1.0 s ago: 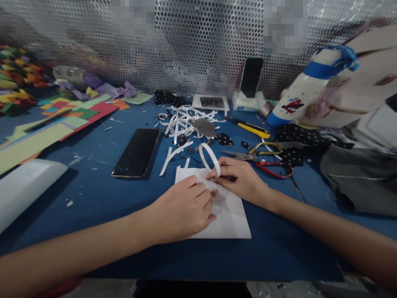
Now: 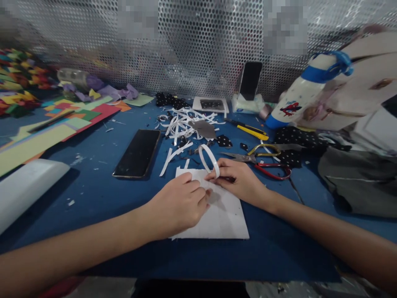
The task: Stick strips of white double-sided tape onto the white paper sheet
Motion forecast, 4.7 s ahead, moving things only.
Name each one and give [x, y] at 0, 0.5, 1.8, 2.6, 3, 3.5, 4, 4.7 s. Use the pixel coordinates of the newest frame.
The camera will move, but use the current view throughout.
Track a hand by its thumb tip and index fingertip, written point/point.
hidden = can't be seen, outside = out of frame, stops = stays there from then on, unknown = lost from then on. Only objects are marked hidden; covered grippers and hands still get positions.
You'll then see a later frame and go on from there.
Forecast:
white double-sided tape roll: [209, 161] [211, 160] [210, 157] [209, 154] [209, 154] [210, 153] [212, 152] [218, 158]
left hand: [211, 204]/[210, 192] [208, 207]/[218, 202] [205, 200]/[212, 198] [205, 199]/[215, 192] [206, 200]/[214, 193] [202, 187]/[205, 181] [203, 187]/[211, 179] [201, 186]/[212, 175]
right hand: [213, 179]/[206, 182] [214, 178]/[207, 180] [211, 174]/[210, 175] [209, 171]/[208, 170] [209, 170]/[207, 168] [211, 170]/[207, 167] [212, 169]/[208, 168] [234, 189]/[231, 179]

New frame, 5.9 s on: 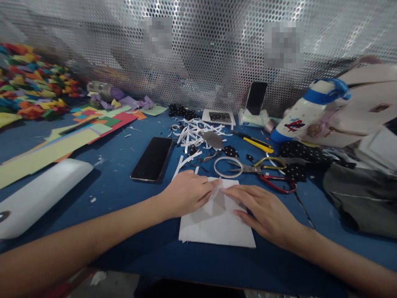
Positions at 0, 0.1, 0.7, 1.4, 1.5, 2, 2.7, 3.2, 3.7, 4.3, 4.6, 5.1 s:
left hand: [211, 193]/[221, 183] [211, 193]/[221, 182] [211, 192]/[221, 181] [218, 193]/[222, 192] [217, 192]/[221, 191] [217, 188]/[213, 192] [227, 198]/[224, 199] [224, 195]/[229, 201] [223, 192]/[226, 198] [228, 173]/[228, 177] [223, 167]/[225, 167] [236, 173]/[234, 176]
right hand: [235, 211]/[223, 193] [238, 220]/[224, 198] [250, 223]/[230, 205] [242, 198]/[232, 184] [237, 197]/[228, 182] [231, 189]/[214, 178] [232, 194]/[216, 181] [241, 190]/[229, 177] [242, 185]/[231, 174] [238, 197]/[230, 181] [271, 176]/[265, 169] [293, 179]/[288, 174]

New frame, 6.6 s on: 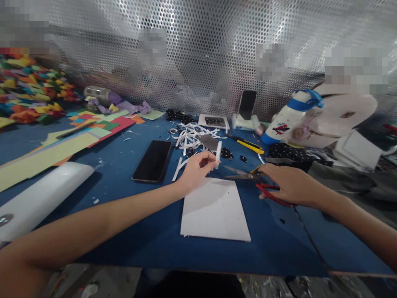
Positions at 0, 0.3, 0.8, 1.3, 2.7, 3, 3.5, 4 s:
white double-sided tape roll: [218, 155] [218, 157] [228, 157] [229, 156] [235, 167] [257, 163] [230, 193] [228, 195]
scissors with red and gold handles: [253, 175] [254, 166] stops
left hand: [219, 163]/[217, 166] [220, 162]/[218, 165] [225, 168]/[226, 169] [227, 168]/[228, 168] [239, 191]/[241, 186] [235, 191]/[240, 179] [226, 239]/[220, 224] [222, 249]/[225, 233]
right hand: [258, 194]/[258, 176] [261, 175]/[258, 163] [229, 174]/[221, 169] [239, 170]/[231, 169] [235, 180]/[229, 181] [239, 175]/[240, 174] [231, 213]/[230, 208] [230, 210]/[227, 207]

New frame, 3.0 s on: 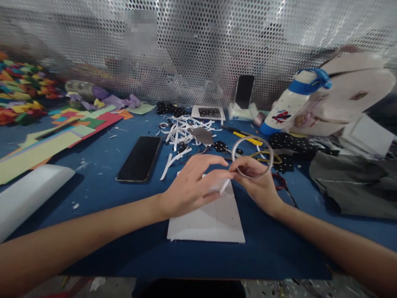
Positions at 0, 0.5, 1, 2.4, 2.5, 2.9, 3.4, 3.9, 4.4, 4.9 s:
white double-sided tape roll: [252, 157] [221, 192] [220, 194] [214, 198] [214, 199] [208, 210] [204, 230] [217, 191] [229, 181] [223, 182]
left hand: [224, 191]/[230, 178] [212, 249]/[209, 229] [209, 259]/[214, 239] [209, 259]/[217, 238] [209, 260]/[218, 239] [211, 260]/[218, 238] [207, 259]/[217, 238] [209, 252]/[219, 232] stops
right hand: [230, 173]/[232, 171] [221, 217]/[220, 211] [221, 212]/[217, 209] [215, 214]/[211, 212] [215, 214]/[212, 213] [219, 213]/[211, 215] [220, 216]/[213, 220] [217, 206]/[213, 204] [216, 197]/[217, 193] [216, 195]/[213, 193]

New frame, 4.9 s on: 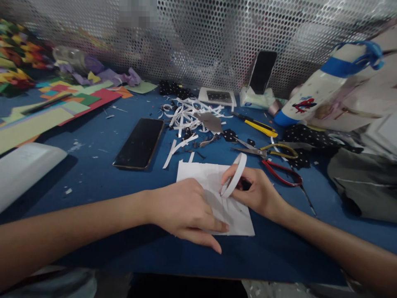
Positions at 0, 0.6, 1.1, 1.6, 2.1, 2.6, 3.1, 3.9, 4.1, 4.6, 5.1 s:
white double-sided tape roll: [234, 175] [230, 173] [226, 163] [211, 174] [248, 165] [245, 162] stops
white paper sheet: [212, 199] [212, 199] [212, 199] [212, 199] [220, 198] stops
left hand: [220, 256]/[229, 232] [218, 226]/[226, 209] [217, 220]/[224, 207] [214, 221]/[223, 208] [214, 196]/[216, 177] [217, 206]/[226, 188] [217, 189]/[214, 178] [219, 206]/[219, 187] [221, 201]/[219, 188] [220, 200]/[221, 191] [216, 200]/[227, 191]
right hand: [225, 189]/[223, 187] [224, 190]/[223, 185] [227, 184]/[223, 182] [230, 183]/[224, 184] [242, 170]/[233, 178] [240, 171]/[234, 176] [239, 176]/[234, 176] stops

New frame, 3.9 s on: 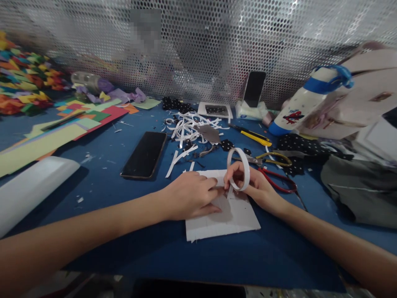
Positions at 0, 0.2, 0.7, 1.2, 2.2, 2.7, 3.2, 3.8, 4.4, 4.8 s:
white double-sided tape roll: [238, 169] [239, 169] [240, 169] [241, 169] [227, 169] [219, 171] [217, 172] [214, 174] [229, 165] [236, 165]
left hand: [218, 212]/[218, 194] [220, 207]/[218, 195] [219, 206]/[220, 198] [215, 206]/[225, 197] [219, 213]/[226, 202] stops
right hand: [233, 183]/[230, 182] [234, 184]/[231, 182] [235, 184]/[231, 182] [235, 182]/[231, 180] [231, 187]/[231, 181] [226, 187]/[228, 181] [225, 186]/[227, 181] [228, 188]/[226, 180] [226, 187]/[227, 185] [230, 187]/[231, 185]

